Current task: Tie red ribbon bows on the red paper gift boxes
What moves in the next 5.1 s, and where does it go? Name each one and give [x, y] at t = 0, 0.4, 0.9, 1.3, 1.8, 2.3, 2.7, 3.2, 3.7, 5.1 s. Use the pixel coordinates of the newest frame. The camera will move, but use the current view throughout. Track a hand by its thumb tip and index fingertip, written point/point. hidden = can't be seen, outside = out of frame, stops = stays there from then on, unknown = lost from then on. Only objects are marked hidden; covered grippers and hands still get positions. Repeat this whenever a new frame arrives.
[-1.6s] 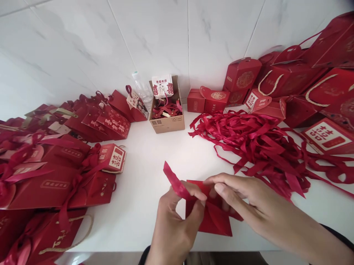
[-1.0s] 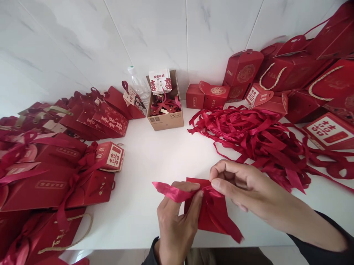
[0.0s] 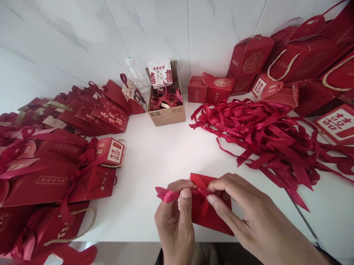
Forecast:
flat square red paper gift box: [210, 206] [213, 208] [215, 208] [218, 201] [216, 200] [222, 204] stops
red satin ribbon: [199, 192] [199, 196] [210, 202] [213, 200] [210, 197] [214, 200] [216, 198] [221, 195] [213, 181] [213, 183]
left hand: [185, 187]/[194, 187] [186, 187]/[197, 187] [179, 193]/[190, 198] [195, 202]/[196, 204] [183, 193]/[183, 199] [171, 197]/[186, 187] [188, 192]/[199, 191] [204, 184]/[209, 189] [214, 183]/[223, 200] [210, 184]/[220, 184]
right hand: [212, 193]/[208, 197] [222, 194]/[216, 186] [253, 204]/[254, 205] [254, 196]/[252, 202] [251, 180]/[253, 192] [240, 185]/[248, 211] [235, 172]/[234, 178] [239, 175]/[231, 167] [218, 177]/[215, 176] [227, 183]/[222, 178]

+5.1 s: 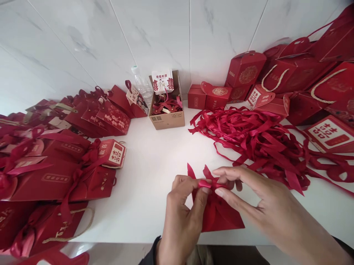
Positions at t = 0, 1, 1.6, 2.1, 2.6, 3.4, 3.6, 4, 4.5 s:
red satin ribbon: [208, 184] [208, 195] [211, 185] [207, 191] [207, 195] [211, 190] stops
left hand: [205, 185]/[215, 185] [205, 187]/[209, 187] [219, 184]/[207, 191] [216, 191]/[224, 200] [214, 192]/[226, 206] [206, 175]/[213, 207] [214, 191]/[221, 184] [203, 181]/[212, 193] [206, 178]/[209, 195]
right hand: [221, 184]/[216, 179] [235, 202]/[225, 197] [220, 197]/[210, 196] [217, 195]/[211, 194] [217, 196]/[208, 196] [218, 190]/[214, 179] [222, 184]/[219, 185] [228, 183]/[222, 179] [227, 189]/[219, 185]

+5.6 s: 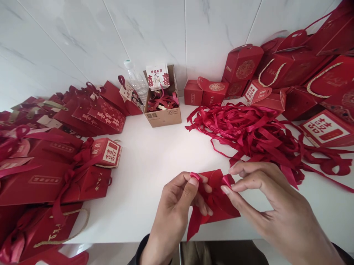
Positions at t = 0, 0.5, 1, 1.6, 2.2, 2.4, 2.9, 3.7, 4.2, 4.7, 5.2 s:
red satin ribbon: [211, 192] [210, 190] [212, 192] [211, 195] [213, 189] [210, 183] [209, 185] [207, 189] [211, 189] [208, 188] [208, 189]
left hand: [198, 174]/[208, 187] [200, 175]/[208, 189] [217, 182]/[223, 192] [224, 197]/[230, 202] [216, 179]/[224, 208] [207, 175]/[221, 198] [205, 174]/[219, 187] [204, 191]/[210, 178] [197, 190]/[211, 176] [196, 193]/[204, 176] [190, 198]/[199, 191]
right hand: [235, 185]/[239, 194] [230, 182]/[227, 183] [220, 200]/[217, 203] [219, 187]/[219, 195] [219, 182]/[220, 189] [220, 181]/[222, 189] [220, 186]/[220, 191] [215, 186]/[211, 181] [213, 182]/[204, 181] [214, 183]/[212, 190] [221, 179]/[220, 182]

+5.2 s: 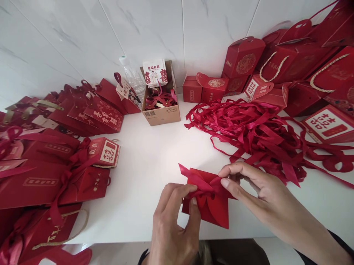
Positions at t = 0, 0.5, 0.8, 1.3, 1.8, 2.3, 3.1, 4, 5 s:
red satin ribbon: [207, 189] [206, 196] [206, 196] [208, 195] [209, 196] [210, 197] [209, 194] [203, 194] [205, 193]
left hand: [189, 199]/[199, 191] [190, 208]/[201, 214] [191, 214]/[205, 209] [195, 222]/[213, 221] [192, 213]/[200, 220] [186, 204]/[198, 202] [200, 175]/[203, 189] [184, 178]/[188, 189] [186, 172]/[189, 177]
right hand: [221, 179]/[220, 181] [221, 174]/[220, 176] [216, 171]/[216, 175] [213, 166]/[214, 174] [222, 173]/[218, 166] [224, 170]/[218, 164] [208, 173]/[207, 181] [224, 205]/[226, 212] [226, 208]/[219, 211]

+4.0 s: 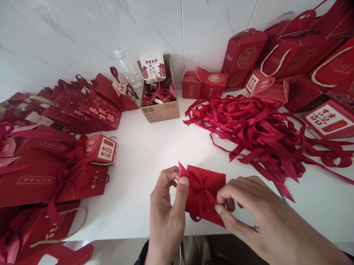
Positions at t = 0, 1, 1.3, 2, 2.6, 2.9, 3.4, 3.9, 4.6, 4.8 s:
red satin ribbon: [202, 191] [204, 189] [205, 188] [208, 189] [206, 188] [208, 189] [207, 187] [209, 188] stops
left hand: [183, 174]/[187, 185] [185, 169]/[188, 173] [181, 169]/[185, 173] [186, 190]/[192, 194] [182, 181]/[184, 176] [184, 177]/[186, 181] [180, 175]/[183, 179] [192, 193]/[200, 192] [190, 191]/[197, 181] [197, 189]/[208, 185]
right hand: [223, 201]/[225, 208] [226, 204]/[219, 207] [228, 201]/[220, 204] [227, 186]/[228, 188] [225, 203]/[227, 201] [232, 194]/[232, 193] [234, 189]/[236, 191] [228, 185]/[223, 174] [224, 195]/[220, 189] [220, 189]/[215, 188]

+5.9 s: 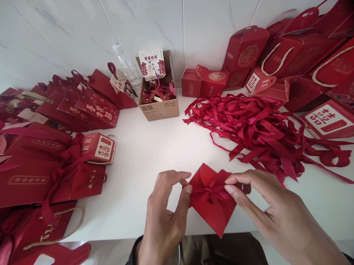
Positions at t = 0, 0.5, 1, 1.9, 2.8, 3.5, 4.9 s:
flat square red paper gift box: [212, 198] [208, 194] [208, 194] [210, 199] [209, 206] [210, 203] [214, 209]
red satin ribbon: [210, 191] [207, 189] [207, 188] [209, 194] [207, 200] [212, 199] [212, 204]
left hand: [185, 184]/[191, 176] [177, 183]/[181, 177] [194, 195]/[201, 195] [182, 205]/[184, 196] [177, 194]/[181, 197] [194, 209]/[202, 206] [184, 202]/[189, 212]
right hand: [230, 186]/[230, 186] [231, 187]/[231, 189] [214, 171]/[213, 171] [222, 172]/[223, 177] [229, 203]/[232, 216] [228, 180]/[223, 169] [233, 195]/[233, 199]

